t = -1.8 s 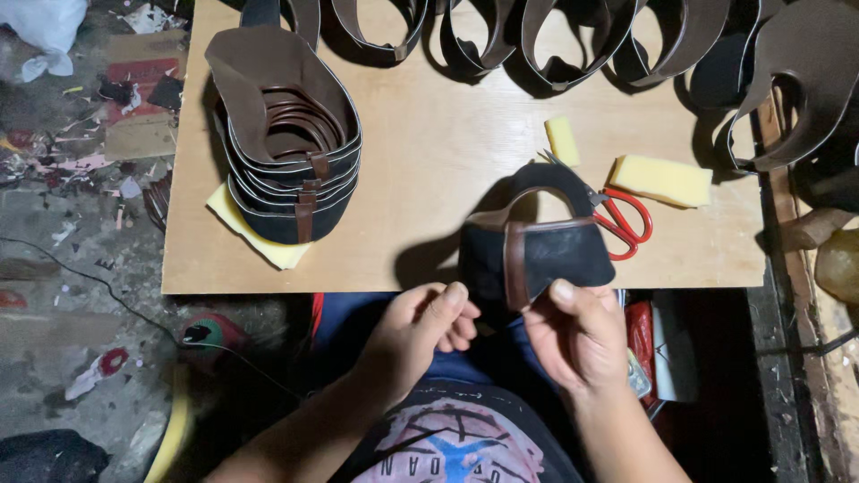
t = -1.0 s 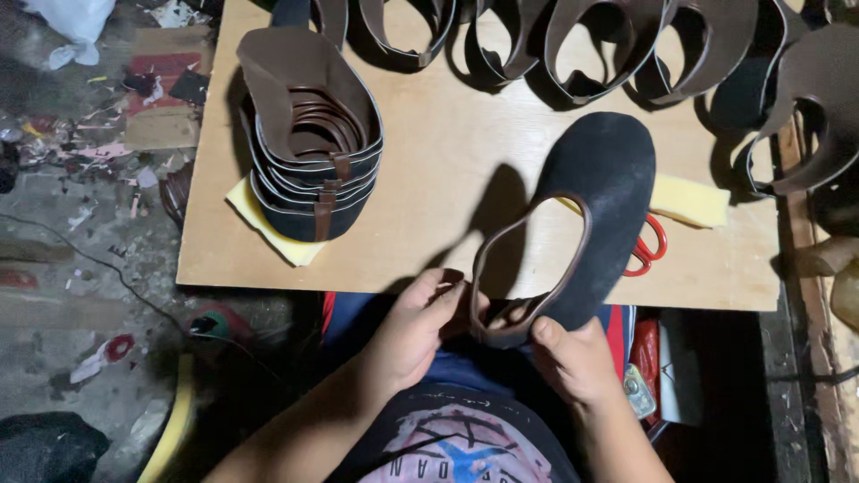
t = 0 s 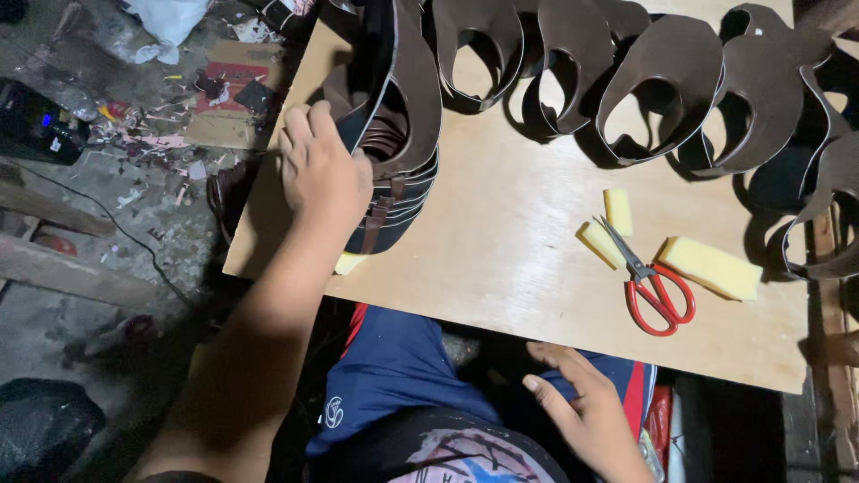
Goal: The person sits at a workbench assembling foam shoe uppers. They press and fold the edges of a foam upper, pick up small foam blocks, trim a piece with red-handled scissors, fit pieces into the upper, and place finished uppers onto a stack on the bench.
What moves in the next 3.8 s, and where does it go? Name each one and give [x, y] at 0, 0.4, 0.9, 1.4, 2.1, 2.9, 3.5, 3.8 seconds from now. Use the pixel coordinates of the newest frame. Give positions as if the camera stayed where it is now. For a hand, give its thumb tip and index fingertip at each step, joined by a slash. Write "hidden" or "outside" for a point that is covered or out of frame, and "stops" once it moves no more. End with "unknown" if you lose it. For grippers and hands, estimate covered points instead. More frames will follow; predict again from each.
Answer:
black shoe upper with brown lining: [387, 94] [414, 96] [409, 94] [372, 97] [222, 169] [191, 425] [236, 412] [235, 413]
stack of nested shoe uppers: [385, 181] [385, 181] [385, 181] [375, 165] [285, 211] [199, 421] [220, 417] [222, 417]
left hand: [361, 152]/[325, 94] [361, 141]/[368, 79] [407, 167]/[396, 160] [406, 199]/[392, 171] [327, 255]/[298, 199] [279, 437]/[258, 419] [284, 422]/[280, 405] [283, 424]/[275, 407]
right hand: [531, 381]/[533, 349] [532, 379]/[538, 353] [539, 376]/[544, 353] [536, 377]/[540, 355] [561, 389]/[564, 371] [581, 362]/[586, 360] [576, 361]/[571, 349] [584, 369]/[579, 353]

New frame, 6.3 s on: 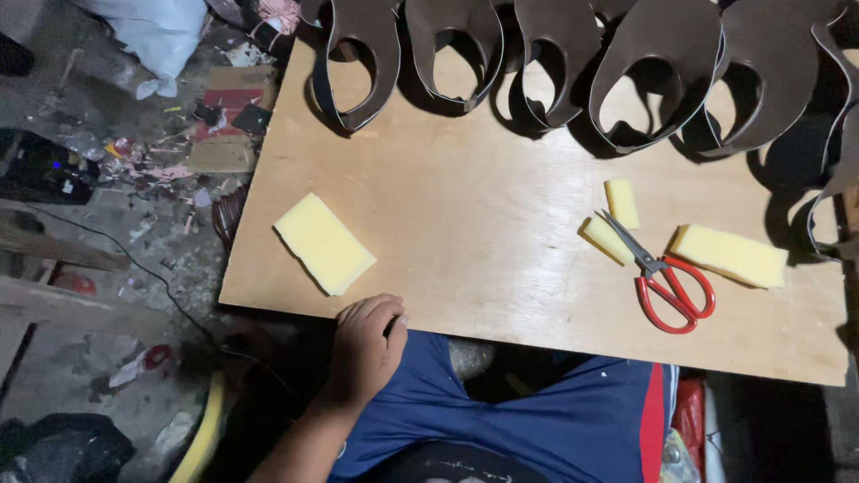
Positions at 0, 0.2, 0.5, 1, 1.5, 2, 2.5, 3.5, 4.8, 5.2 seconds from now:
black shoe upper with brown lining: [356, 60] [356, 60] [356, 60] [356, 60] [364, 48] [392, 126] stops
black shoe upper with brown lining: hidden outside outside outside outside outside outside [499, 259] [527, 384] [528, 378]
red-handled scissors: [658, 274] [658, 274] [658, 274] [658, 274] [658, 274] [658, 274] [658, 274] [658, 274] [653, 268] [577, 290]
large yellow foam block: [323, 243] [323, 243] [317, 235] [316, 223] stops
left hand: [401, 318]/[399, 310] [404, 313]/[401, 309] [392, 260]/[384, 243] [333, 122]/[299, 113] [351, 58]/[323, 61] [337, 113]/[313, 109] [356, 42]/[341, 11] [480, 368]/[497, 343] [472, 318]/[448, 301] [463, 296]/[434, 294]

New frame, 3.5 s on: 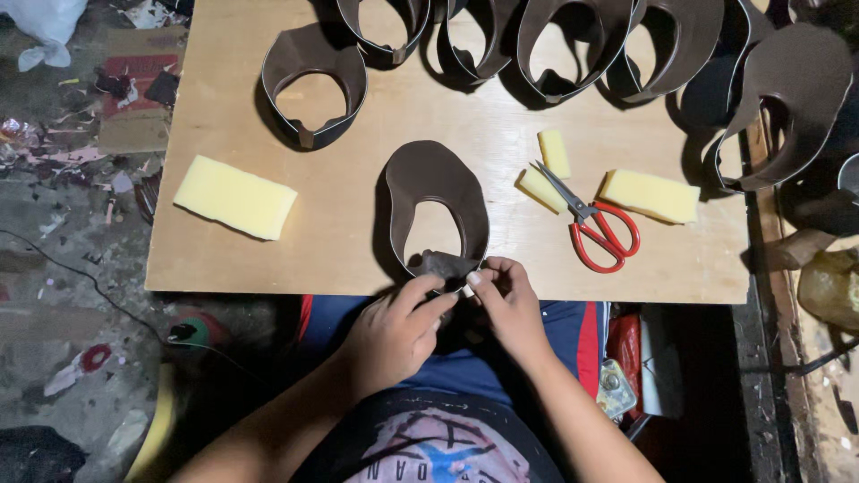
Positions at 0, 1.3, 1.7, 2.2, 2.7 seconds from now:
black shoe upper with brown lining: [436, 217] [455, 331] [451, 324] [456, 332] [460, 327]
red-handled scissors: [589, 219] [588, 215] [521, 242] [444, 274] [439, 274]
left hand: [429, 326]/[443, 300] [414, 278]/[386, 263] [402, 256]/[369, 257] [417, 262]/[377, 259] [415, 261]/[377, 260]
right hand: [478, 278]/[486, 262] [602, 248]/[616, 229] [525, 330]/[524, 307] [508, 363]/[512, 329] [510, 364]/[516, 325]

